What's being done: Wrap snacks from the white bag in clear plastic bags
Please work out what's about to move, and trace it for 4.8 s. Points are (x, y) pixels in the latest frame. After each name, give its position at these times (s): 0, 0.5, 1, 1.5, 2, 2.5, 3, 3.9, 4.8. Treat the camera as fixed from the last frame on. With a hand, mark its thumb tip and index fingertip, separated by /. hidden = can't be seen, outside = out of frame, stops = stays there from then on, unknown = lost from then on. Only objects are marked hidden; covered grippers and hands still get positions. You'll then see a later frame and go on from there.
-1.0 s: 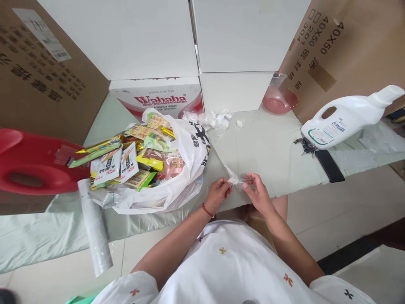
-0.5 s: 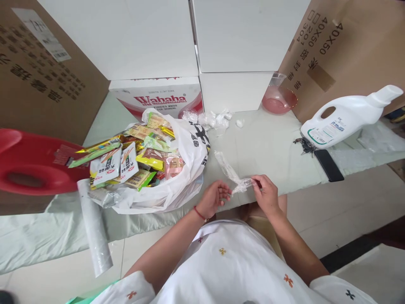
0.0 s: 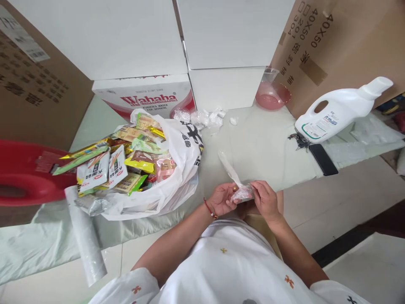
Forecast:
clear plastic wrap sheet: (240, 190) (234, 184) (231, 182) (232, 186) (231, 186) (232, 189) (232, 188) (235, 169) (242, 173)
left hand: (238, 187)/(240, 191) (233, 181)/(229, 182) (229, 185)/(226, 186) unknown
right hand: (254, 187)/(249, 184) (260, 196)/(255, 189) (238, 182)/(239, 188) (239, 182)/(240, 186) (246, 181)/(245, 186) (236, 180)/(237, 183) (245, 171)/(245, 174) (255, 157)/(253, 159) (248, 164)/(247, 168)

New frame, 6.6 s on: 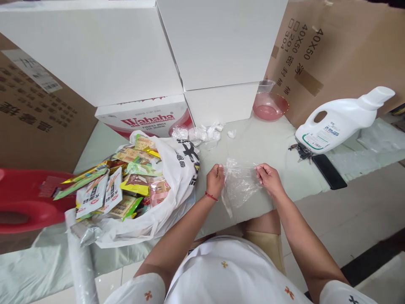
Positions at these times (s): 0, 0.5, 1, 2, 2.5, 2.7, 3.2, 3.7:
clear plastic wrap sheet: (240, 182) (240, 167) (244, 165) (246, 168) (253, 171) (244, 169) (231, 170) (228, 188)
left hand: (223, 164)/(222, 174) (209, 157)/(210, 164) (224, 166)/(223, 174) unknown
right hand: (257, 166)/(256, 171) (265, 160)/(263, 165) (263, 156)/(261, 159) (256, 157)/(255, 161) (253, 141)/(250, 141) (236, 159)/(234, 152) (242, 180)/(241, 181) (246, 174)/(244, 179)

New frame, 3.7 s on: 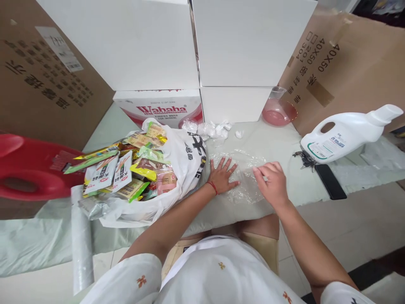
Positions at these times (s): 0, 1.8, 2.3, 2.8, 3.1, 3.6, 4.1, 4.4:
clear plastic wrap sheet: (244, 176) (162, 191) stops
red snack packet: hidden hidden hidden (196, 121) (245, 170) (239, 182) stops
small yellow snack packet: (163, 145) (163, 145) (163, 145) (163, 145) (163, 145) (163, 145) (189, 116) (240, 169)
right hand: (252, 172)/(249, 176) (177, 171)/(176, 168) (150, 162)/(152, 154) (177, 107)/(192, 110) (230, 157)/(239, 162) (192, 138)/(192, 139) (167, 113)/(182, 121) (232, 167)/(240, 167)

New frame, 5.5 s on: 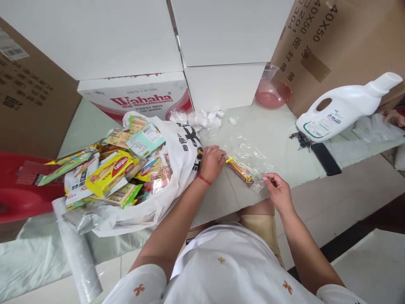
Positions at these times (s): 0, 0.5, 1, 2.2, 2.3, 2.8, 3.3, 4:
clear plastic wrap sheet: (247, 165) (268, 153) (258, 153) (267, 184) (273, 185) (283, 183) (289, 178) (288, 182)
red snack packet: (239, 172) (239, 172) (241, 171) hidden hidden (251, 178) (252, 176) hidden
small yellow snack packet: (239, 169) (239, 169) (236, 166) (247, 172) (250, 172) (250, 173) (250, 173) (255, 177)
left hand: (224, 155)/(227, 156) (234, 152)/(233, 143) (233, 153)/(230, 148) (243, 169)/(248, 173) (242, 172)/(249, 171) (246, 175)/(251, 170) (250, 181)/(257, 176) (257, 176)/(260, 175)
right hand: (264, 177)/(263, 178) (268, 157)/(271, 153) (247, 169)/(245, 168) (244, 186)/(237, 184) (251, 194)/(244, 191) (266, 173)/(267, 172) (262, 178)/(265, 178) (270, 178)/(267, 173)

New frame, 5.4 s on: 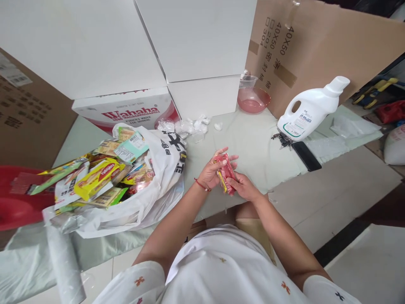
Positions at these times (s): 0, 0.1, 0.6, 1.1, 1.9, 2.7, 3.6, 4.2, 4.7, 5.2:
clear plastic wrap sheet: (226, 175) (227, 177) (231, 167) (231, 163) (250, 99) (246, 95) stops
red snack packet: (228, 174) (228, 177) (232, 166) (232, 163) (252, 99) (248, 95) stops
small yellow snack packet: (222, 180) (223, 182) (227, 170) (238, 133) (247, 98) (244, 95) stops
clear plastic wrap sheet: hidden hidden hidden hidden hidden (192, 129) (215, 178) (217, 175) (218, 169) (218, 165)
left hand: (229, 161)/(228, 153) (227, 160)/(226, 156) (206, 147)/(225, 149) (224, 150)/(226, 154) (189, 202)/(191, 198) (187, 201)/(191, 199) (211, 177)/(216, 177) (216, 171)/(212, 171) (209, 169)/(206, 169) (206, 171)/(205, 174)
right hand: (227, 178)/(226, 183) (230, 175)/(224, 183) (233, 175)/(233, 178) (238, 168)/(237, 170) (267, 101)/(263, 105) (192, 135)/(195, 137) (217, 167)/(219, 170) (224, 167)/(227, 171) (224, 161)/(228, 165) (228, 157)/(231, 162)

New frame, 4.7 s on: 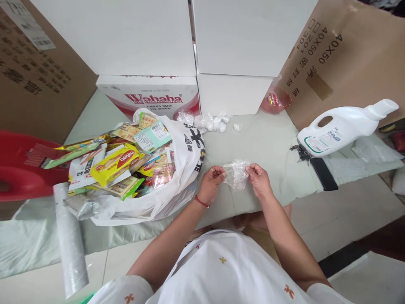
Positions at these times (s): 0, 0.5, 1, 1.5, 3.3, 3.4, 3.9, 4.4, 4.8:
clear plastic wrap sheet: (237, 174) (238, 170) (233, 172) (234, 174) (243, 179) (243, 179) (235, 181) (248, 182) (251, 187)
left hand: (229, 173)/(223, 172) (227, 176)/(223, 177) (217, 163)/(216, 170) (217, 161)/(215, 167) (215, 164)/(214, 169) (215, 164)/(214, 169) (212, 165)/(213, 169) (226, 169)/(225, 173) (218, 170)/(226, 165)
right hand: (244, 167)/(247, 171) (248, 163)/(249, 168) (246, 171)/(243, 177) (246, 181)/(246, 179) (270, 173)/(269, 174) (268, 177)/(267, 173) (247, 184)/(250, 184) (279, 180)/(281, 179) (246, 172)/(246, 175)

